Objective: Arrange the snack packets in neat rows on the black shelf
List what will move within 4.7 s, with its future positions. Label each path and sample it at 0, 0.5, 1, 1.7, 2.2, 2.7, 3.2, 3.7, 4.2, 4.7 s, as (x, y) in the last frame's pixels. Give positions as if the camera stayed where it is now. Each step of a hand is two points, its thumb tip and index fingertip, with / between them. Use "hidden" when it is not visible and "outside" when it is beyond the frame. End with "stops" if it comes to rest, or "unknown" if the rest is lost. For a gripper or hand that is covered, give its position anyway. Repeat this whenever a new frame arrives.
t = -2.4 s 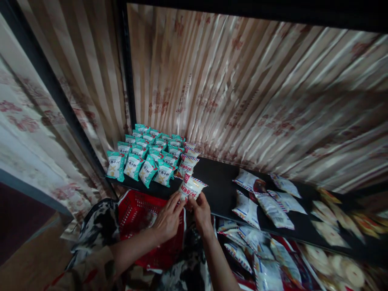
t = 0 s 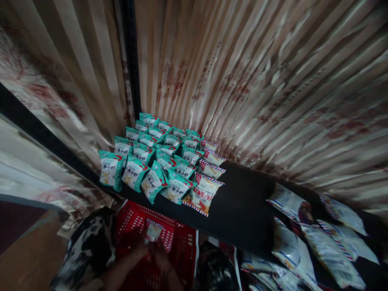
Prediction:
white snack packet with striped edges: hidden (160, 241) (185, 253) (207, 205) (204, 200) stops

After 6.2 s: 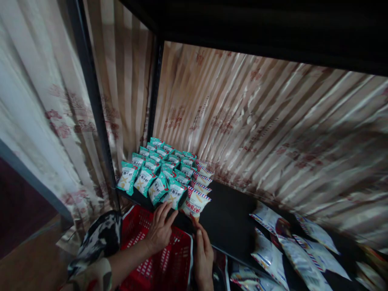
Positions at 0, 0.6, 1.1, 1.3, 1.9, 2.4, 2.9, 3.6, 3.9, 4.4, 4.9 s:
teal snack packet: (158, 189) (157, 185) (158, 185) (159, 184) (159, 182) (160, 181) stops
teal snack packet: (175, 194) (174, 190) (173, 191) (173, 190) (174, 186) stops
left hand: (167, 225)/(178, 211) (145, 213)/(155, 199) (148, 206)/(159, 195) (151, 203)/(160, 193) (157, 201)/(164, 191) (167, 200)/(171, 190) stops
right hand: (198, 232)/(195, 224) (163, 195)/(164, 188) (168, 205)/(170, 196) (169, 205)/(169, 195) (170, 203)/(169, 191) (175, 201)/(174, 191) (172, 163)/(169, 160) (174, 160)/(174, 160) (169, 166)/(167, 164) stops

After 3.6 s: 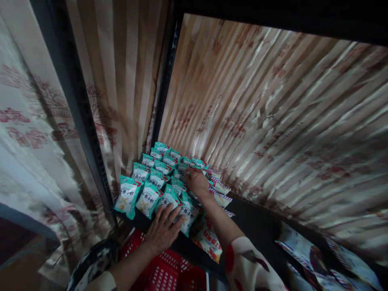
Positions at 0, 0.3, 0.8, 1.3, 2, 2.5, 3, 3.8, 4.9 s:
teal snack packet: (169, 201) (169, 201) (169, 200) (170, 198) (168, 201) (164, 208) stops
left hand: (179, 228)/(184, 217) (178, 228)/(184, 217) (178, 228)/(183, 216) (178, 228)/(183, 217) (175, 233)/(180, 218) (139, 211)/(137, 195) (151, 239)/(155, 225) outside unknown
right hand: (186, 174)/(185, 173) (179, 182)/(176, 178) (178, 178)/(177, 177) (178, 179)/(177, 178) (184, 254)/(179, 239) (179, 252)/(178, 231) (210, 282)/(206, 261) outside unknown

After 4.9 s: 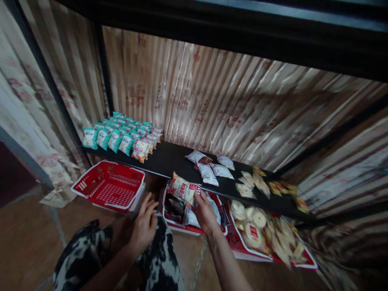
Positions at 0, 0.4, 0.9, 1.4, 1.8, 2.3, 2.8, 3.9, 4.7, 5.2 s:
white snack packet with striped edges: (185, 190) (176, 217) (206, 242) (179, 188) (175, 158) (172, 141) (169, 137) stops
left hand: (152, 214)/(158, 204) (162, 221)/(157, 202) (197, 242)/(194, 230) (172, 192)/(170, 187) (169, 163)/(168, 159) (168, 151)/(168, 144) (168, 145)/(168, 142) (171, 150)/(173, 148) (175, 189)/(174, 182) (175, 188)/(176, 184)
right hand: (196, 193)/(195, 187) (188, 211)/(184, 209) (224, 233)/(218, 225) (187, 188)/(184, 185) (173, 162)/(175, 160) (170, 144)/(175, 143) (168, 140)/(169, 141) (177, 149)/(178, 149) (180, 186)/(180, 184) (183, 181)/(184, 185)

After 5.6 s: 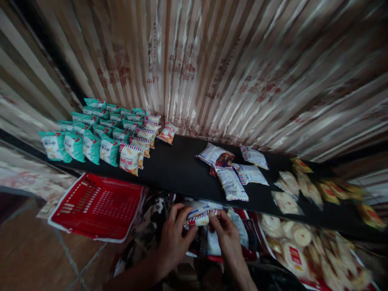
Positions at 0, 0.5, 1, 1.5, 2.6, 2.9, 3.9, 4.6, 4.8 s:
white snack packet with striped edges: (202, 214) (194, 209) (179, 189) (172, 185) (169, 149) (168, 139) stops
left hand: (192, 227)/(193, 210) (181, 218)/(180, 197) (165, 195)/(170, 183) (161, 189)/(165, 178) (164, 167)/(164, 156) (164, 158)/(166, 150) (162, 161)/(167, 154) (187, 231)/(191, 215) (190, 228)/(191, 212)
right hand: (210, 213)/(211, 221) (207, 208)/(204, 215) (205, 189)/(190, 188) (188, 179)/(179, 178) (170, 156)/(171, 154) (169, 146)/(171, 145) (173, 150)/(176, 147) (201, 207)/(197, 204) (202, 221)/(196, 214)

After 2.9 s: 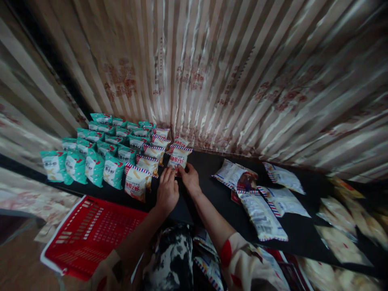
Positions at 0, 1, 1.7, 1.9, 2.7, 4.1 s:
white snack packet with striped edges: hidden hidden hidden hidden (213, 251) (175, 217)
left hand: (174, 181)/(176, 170) (173, 185)/(177, 176) (208, 287)/(211, 259) (211, 280)/(210, 252) (207, 259)/(209, 247) (159, 206)/(161, 204)
right hand: (179, 165)/(181, 164) (185, 171)/(187, 166) (226, 253)/(219, 245) (227, 270)/(217, 256) (230, 263)/(222, 255) (188, 232)/(188, 207)

